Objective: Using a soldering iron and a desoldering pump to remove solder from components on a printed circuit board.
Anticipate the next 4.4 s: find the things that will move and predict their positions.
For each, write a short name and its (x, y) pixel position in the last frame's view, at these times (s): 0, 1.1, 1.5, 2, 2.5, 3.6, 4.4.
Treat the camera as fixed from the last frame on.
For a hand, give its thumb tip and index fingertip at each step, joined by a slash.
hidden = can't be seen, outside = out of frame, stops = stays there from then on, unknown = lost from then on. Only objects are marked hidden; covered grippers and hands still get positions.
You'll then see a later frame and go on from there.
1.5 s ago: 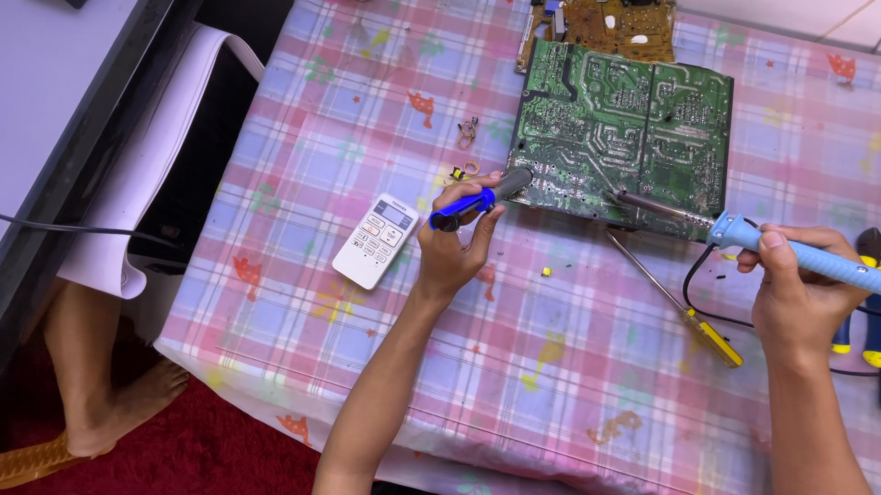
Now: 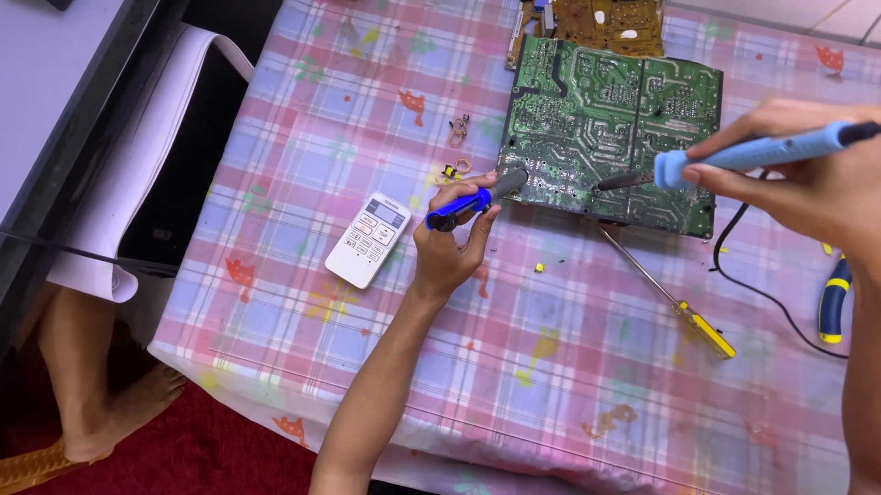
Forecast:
light blue soldering iron: (709, 164) (682, 123) (678, 128) (694, 116) (686, 127) (675, 126) (672, 105)
blue and gray desoldering pump: (478, 201) (481, 204) (480, 203) (478, 204) (422, 201) (426, 242) (449, 215)
left hand: (498, 212)/(478, 189) (500, 214)/(480, 192) (500, 215)/(480, 193) (499, 216)/(477, 192) (437, 195)/(437, 183) (417, 258)/(442, 217) (470, 219)/(435, 182)
right hand: (684, 170)/(689, 153) (655, 137)/(667, 126) (658, 148)/(661, 136) (672, 126)/(681, 112) (673, 148)/(672, 130) (658, 142)/(660, 129) (652, 121)/(660, 110)

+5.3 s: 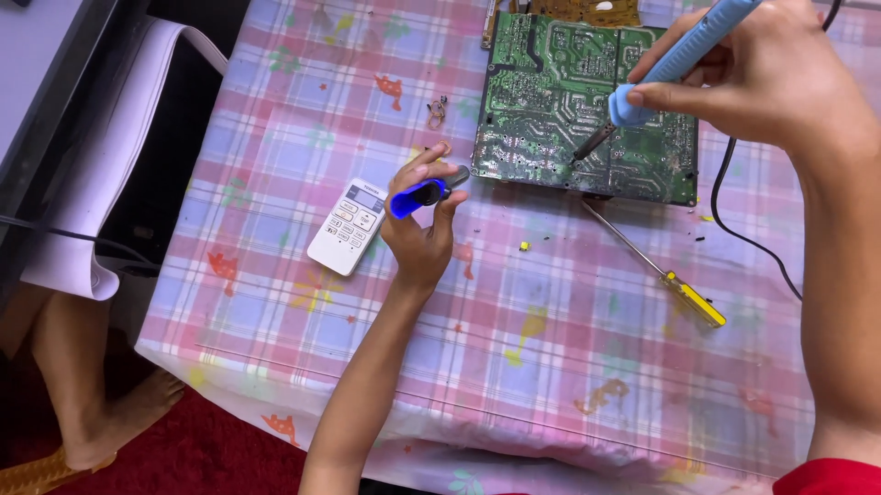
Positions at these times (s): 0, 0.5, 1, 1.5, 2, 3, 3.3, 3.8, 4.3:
light blue soldering iron: (657, 80) (654, 60) (712, 118) (721, 210) (757, 209) (715, 210) (703, 224) (707, 213) (702, 223)
blue and gray desoldering pump: (431, 191) (470, 189) (484, 192) (498, 187) (530, 155) (387, 175) (390, 173) (389, 172) (400, 166)
left hand: (460, 193)/(428, 171) (487, 204)/(457, 181) (496, 208)/(473, 184) (511, 205)/(489, 183) (541, 176)/(530, 143) (408, 156)/(390, 159) (407, 157)/(391, 157) (409, 158)/(393, 153) (412, 149)/(392, 147)
right hand: (633, 98)/(644, 82) (635, 85)/(636, 72) (686, 124)/(694, 111) (719, 202)/(724, 203) (764, 201)/(768, 200) (707, 206)/(721, 203) (702, 217)/(707, 215) (720, 205)/(722, 213) (715, 213)/(720, 227)

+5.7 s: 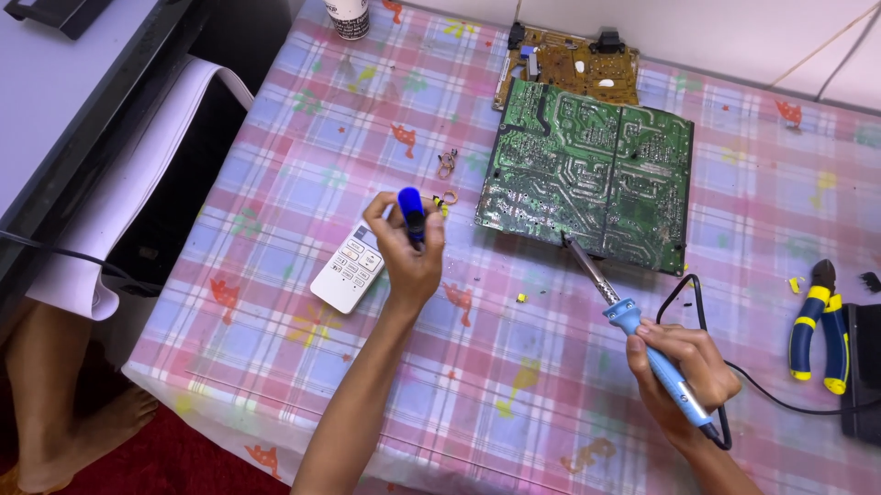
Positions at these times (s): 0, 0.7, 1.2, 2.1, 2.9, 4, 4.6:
light blue soldering iron: (637, 334) (686, 306) (690, 296) (702, 258) (707, 264) stops
blue and gray desoldering pump: (413, 219) (460, 224) (480, 227) (498, 238) (509, 245) (501, 240) (503, 241)
left hand: (435, 215)/(402, 199) (467, 216)/(461, 199) (495, 241)/(476, 218) (516, 254)/(497, 228) (525, 263)/(510, 234) (517, 257)/(501, 230) (519, 259)/(503, 231)
right hand: (633, 333)/(645, 338) (697, 303)/(699, 308) (701, 290)/(702, 297) (710, 251)/(709, 248) (718, 252)/(721, 264) (715, 258)/(719, 267) (715, 257)/(713, 265)

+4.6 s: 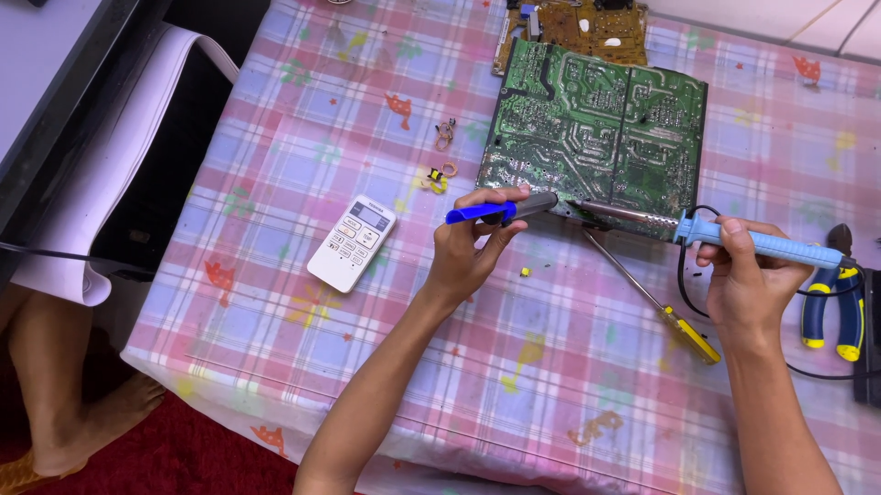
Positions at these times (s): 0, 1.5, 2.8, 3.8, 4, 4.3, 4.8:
light blue soldering iron: (714, 235) (712, 154) (668, 150) (666, 143) (669, 136) (678, 143) (817, 140)
blue and gray desoldering pump: (504, 210) (498, 206) (490, 207) (497, 208) (499, 209) (502, 210) (556, 168)
left hand: (521, 229)/(504, 199) (514, 221)/(496, 194) (509, 219)/(488, 195) (515, 223)/(497, 198) (516, 224)/(496, 198) (518, 226)/(502, 199) (574, 201)/(573, 175)
right hand: (727, 222)/(725, 231) (687, 141)/(693, 146) (640, 171)/(651, 152) (647, 162)/(645, 151) (649, 156)/(652, 140) (650, 158)/(662, 144) (811, 125)/(824, 117)

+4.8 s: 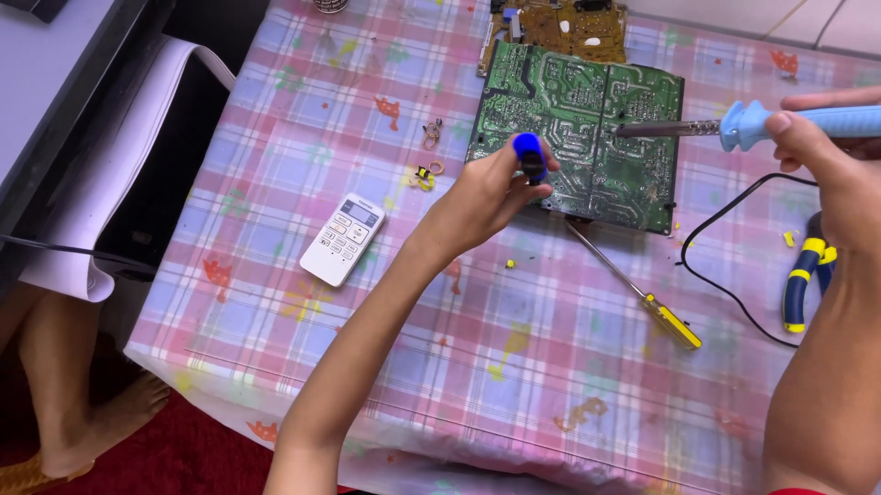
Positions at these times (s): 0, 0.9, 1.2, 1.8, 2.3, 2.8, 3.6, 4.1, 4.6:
light blue soldering iron: (778, 125) (694, 174) (694, 171) (689, 161) (648, 136) (623, 132) (604, 128) (616, 130) (614, 115)
blue and gray desoldering pump: (530, 158) (396, 175) (395, 176) (394, 175) (400, 178) (396, 178) (400, 185) (381, 217) (375, 206)
left hand: (549, 189)/(546, 164) (412, 178)/(393, 164) (410, 180)/(391, 165) (411, 177)/(389, 165) (415, 185)/(392, 168) (412, 186)/(389, 165) (411, 180)/(422, 162) (357, 207)/(401, 231) (379, 211)/(349, 220)
right hand: (772, 111)/(784, 102) (680, 164)/(689, 165) (681, 161)/(690, 162) (672, 155)/(680, 155) (623, 147)/(632, 141) (600, 151)/(604, 131) (586, 150)/(591, 138) (603, 157)/(597, 135) (603, 141)/(600, 126)

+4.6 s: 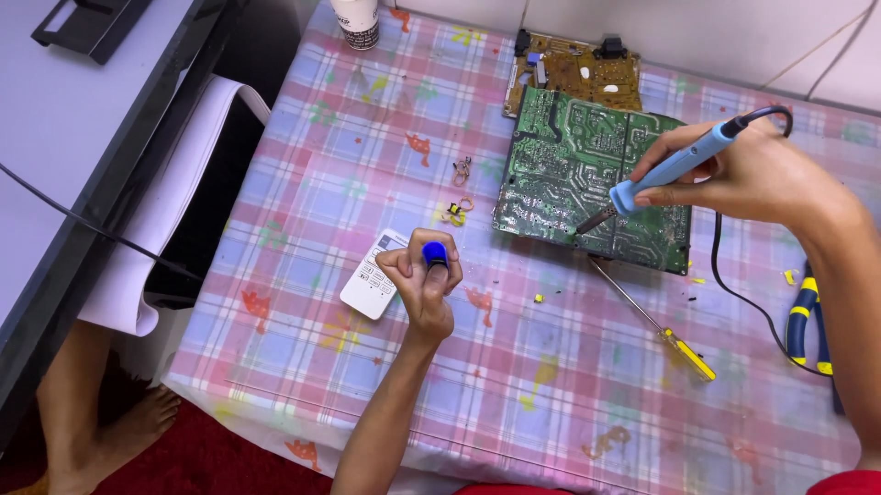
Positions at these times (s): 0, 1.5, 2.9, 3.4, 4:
light blue soldering iron: (652, 180) (654, 184) (702, 215) (783, 276) (743, 287)
blue and gray desoldering pump: (435, 258) (508, 248) (526, 258) (571, 240) (461, 193)
left hand: (439, 264)/(410, 271) (522, 265)/(505, 237) (539, 273)/(527, 248) (581, 258)/(588, 231) (477, 200)/(457, 181)
right hand: (642, 203)/(638, 187) (634, 204)/(644, 191) (682, 222)/(692, 209) (770, 269)/(786, 267) (732, 280)/(744, 277)

